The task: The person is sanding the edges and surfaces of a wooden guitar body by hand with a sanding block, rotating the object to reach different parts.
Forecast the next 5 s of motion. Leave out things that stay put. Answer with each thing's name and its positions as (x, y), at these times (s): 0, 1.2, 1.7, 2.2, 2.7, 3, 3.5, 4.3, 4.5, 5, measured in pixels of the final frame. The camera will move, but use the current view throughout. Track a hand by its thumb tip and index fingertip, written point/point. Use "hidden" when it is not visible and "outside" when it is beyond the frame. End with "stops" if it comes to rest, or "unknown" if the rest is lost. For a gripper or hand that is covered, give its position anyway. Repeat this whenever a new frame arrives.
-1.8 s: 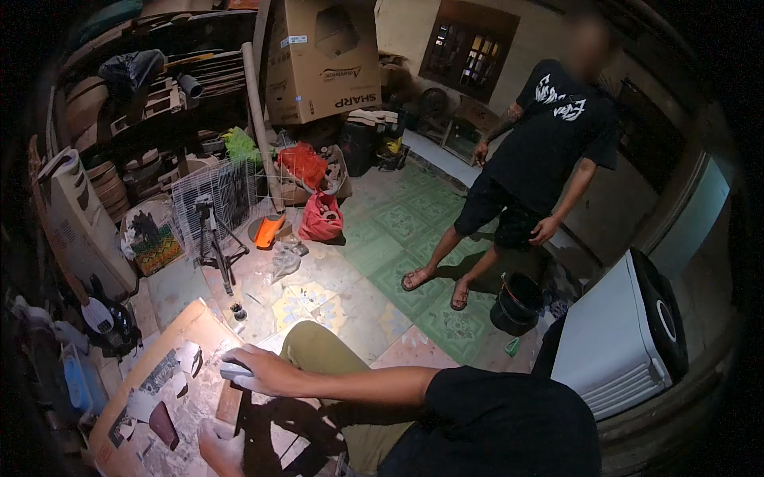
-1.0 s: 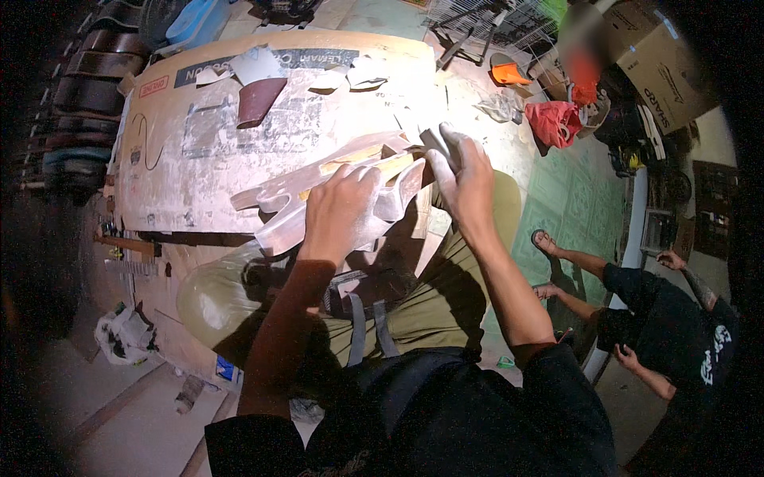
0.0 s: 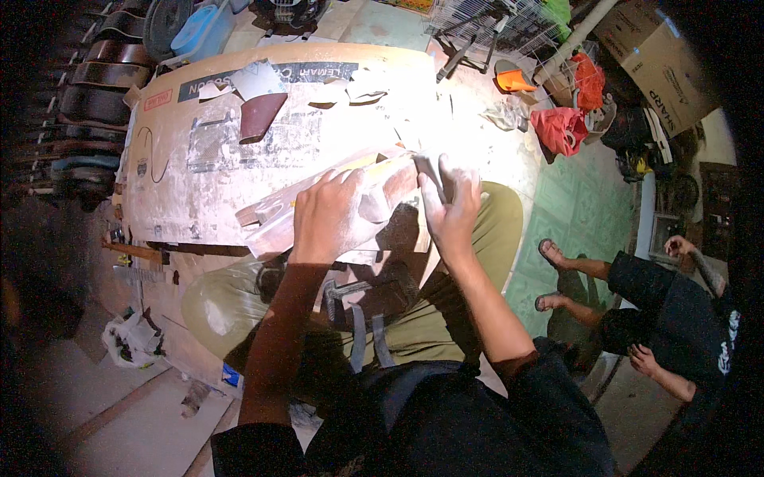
wooden guitar body: (334, 205) hidden (330, 149) (337, 165) (336, 185) (332, 184) (332, 186) (315, 148) (309, 143) (305, 143)
gray sanding block: (430, 174) hidden (374, 153) (435, 114) (403, 149) (395, 149) (396, 163) (406, 182) (403, 178) (391, 181)
left hand: (359, 201)/(358, 171) (375, 135)/(359, 106) (364, 144)/(328, 125) (362, 170)/(327, 146) (381, 174)/(347, 160) (371, 168)/(348, 156) (370, 172)/(350, 158) (304, 110)/(294, 110) (284, 86)/(284, 95) (281, 80)/(285, 87)
right hand: (420, 186)/(435, 169) (399, 134)/(411, 115) (363, 163)/(385, 149) (423, 118)/(441, 99) (396, 160)/(407, 133) (385, 150)/(398, 124) (392, 164)/(398, 142) (411, 168)/(401, 170) (407, 164)/(399, 162) (380, 184)/(390, 175)

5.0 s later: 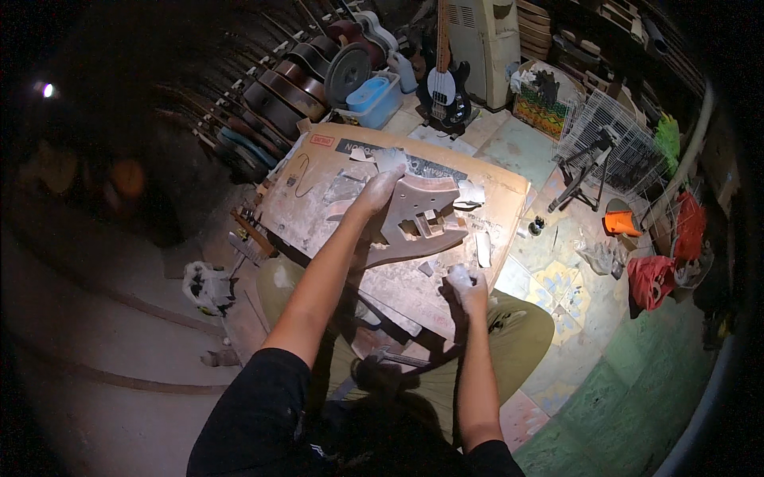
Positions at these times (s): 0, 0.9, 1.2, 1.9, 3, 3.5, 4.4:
wooden guitar body: (403, 219) (411, 231) (409, 244) (407, 260) (406, 261) (398, 256) (401, 263)
small folded sandpaper piece: hidden hidden (498, 279) (471, 249) (458, 257) (448, 258) (478, 244)
left hand: (399, 167)/(405, 174) (431, 237)/(417, 206) (434, 252)/(418, 223) (436, 263)/(426, 240) (429, 258)/(427, 242) (426, 251)/(423, 234) (433, 260)/(430, 244)
right hand: (450, 276)/(463, 274) (459, 274)/(463, 283) (488, 286)/(492, 282) (468, 269)/(466, 243) (453, 285)/(456, 255) (438, 279)/(446, 250) (477, 279)/(475, 251)

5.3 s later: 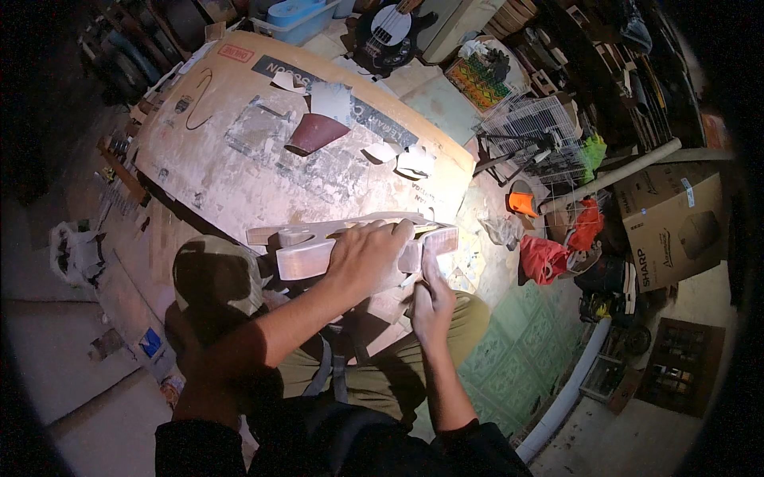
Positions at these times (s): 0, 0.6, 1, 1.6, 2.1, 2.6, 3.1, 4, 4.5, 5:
wooden guitar body: (362, 248) (360, 247) (364, 248) (357, 252) (375, 203) (336, 165) (357, 203) (367, 228) (371, 225) (384, 250)
small folded sandpaper piece: (427, 250) (427, 235) (425, 267) (441, 239) (456, 245) (367, 270) (419, 240) (409, 219) (448, 260) (443, 294)
left hand: (397, 245)/(398, 228) (392, 253)/(392, 237) (396, 252)/(394, 235) (395, 259)/(391, 238) (399, 215)/(385, 179) (336, 84)/(340, 93) (358, 165)/(346, 175) (385, 196)/(365, 219) (378, 196)/(360, 218) (388, 265)/(382, 269)
right hand: (419, 286)/(426, 248) (424, 275)/(428, 231) (418, 297)/(422, 258) (423, 278)/(428, 245) (447, 263)/(460, 234) (365, 290)/(365, 265) (408, 271)/(419, 239) (400, 261)/(413, 218) (428, 283)/(457, 240) (444, 300)/(444, 283)

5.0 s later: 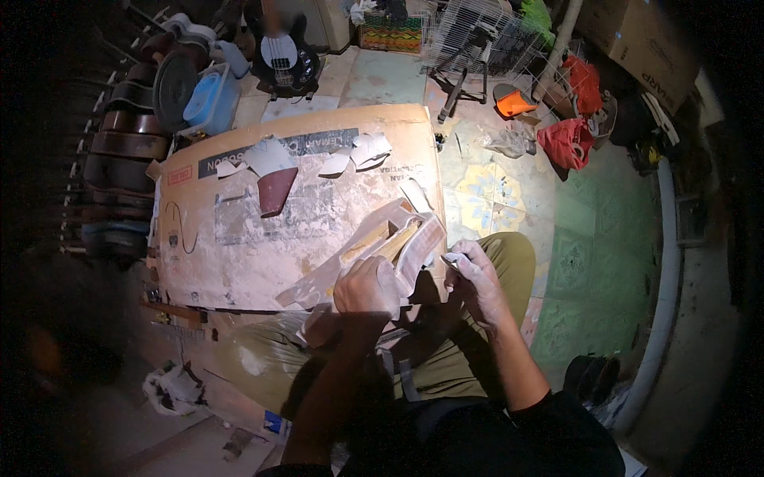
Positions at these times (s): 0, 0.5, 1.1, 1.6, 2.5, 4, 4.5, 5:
wooden guitar body: (372, 254) (359, 278) (361, 280) (367, 277) (371, 272) (366, 266) stops
small folded sandpaper piece: (452, 260) (451, 270) (451, 260) (442, 275) (428, 270) (423, 251) (426, 252) (448, 257)
left hand: (383, 266)/(383, 271) (411, 277)/(406, 275) (415, 279)/(412, 272) (409, 275)/(405, 267) (396, 273)/(395, 272) (389, 266)/(388, 269) (385, 266)/(385, 267) (376, 264)/(375, 265)
right hand: (454, 266)/(450, 248) (456, 262)/(457, 248) (456, 251)/(452, 258) (436, 263)/(444, 272) (419, 269)/(432, 276) (416, 242)/(434, 253) (419, 247)/(437, 257) (454, 249)/(455, 243)

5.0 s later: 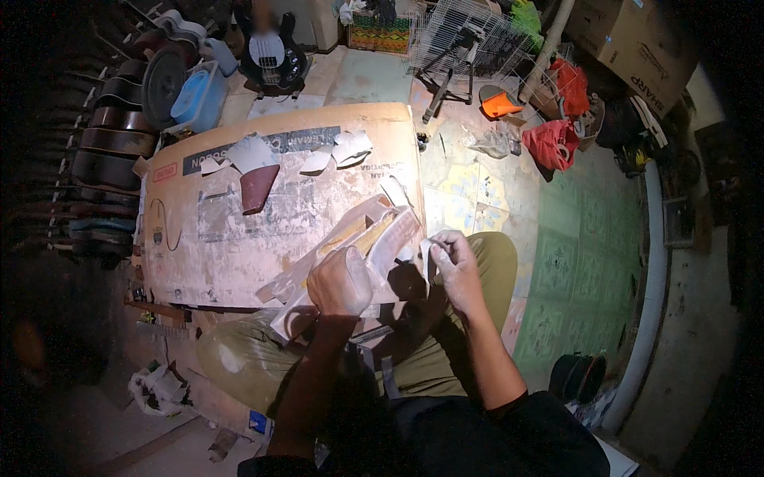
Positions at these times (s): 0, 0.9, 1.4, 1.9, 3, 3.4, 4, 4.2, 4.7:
wooden guitar body: (346, 259) (336, 257) (340, 263) (337, 263) (336, 262) (335, 259) (334, 256) stops
small folded sandpaper piece: (427, 254) (389, 246) (396, 247) (399, 241) (389, 251) (396, 232) (384, 238) (383, 233) (368, 239)
left hand: (355, 260)/(354, 261) (356, 248)/(356, 253) (366, 255)/(365, 254) (365, 253)/(364, 253) (361, 248)/(361, 246) (360, 247)/(359, 251) (344, 229)/(345, 247) (339, 229)/(341, 247) (334, 229)/(335, 247)
right hand: (433, 246)/(435, 240) (402, 259)/(390, 244) (407, 264)/(394, 244) (407, 266)/(392, 247) (406, 265)/(390, 247) (406, 254)/(393, 238) (405, 261)/(387, 231) (399, 259)/(389, 233) (389, 269)/(374, 242)

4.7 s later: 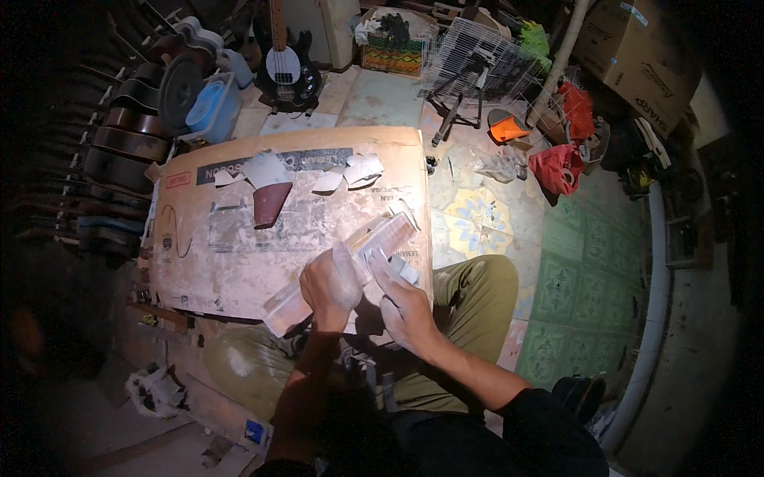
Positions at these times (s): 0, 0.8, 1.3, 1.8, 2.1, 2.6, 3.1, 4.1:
wooden guitar body: (340, 270) (342, 273) (339, 262) (326, 254) (324, 267) (276, 268) (271, 268) (318, 304)
small folded sandpaper piece: (375, 260) (391, 243) (436, 211) (394, 206) (402, 243) (354, 285) (366, 286) (353, 291)
left hand: (343, 249)/(343, 265) (352, 249)/(353, 261) (340, 239)/(338, 251) (265, 284)/(251, 283) (238, 277)/(244, 274) (208, 249)/(227, 229) (257, 251)/(249, 243) (352, 305)/(321, 284)
right hand: (394, 290)/(381, 263) (401, 289)/(383, 259) (434, 224)/(433, 196) (382, 214)/(388, 194) (388, 256)/(387, 242) (361, 304)/(351, 280) (374, 309)/(364, 274) (368, 317)/(349, 280)

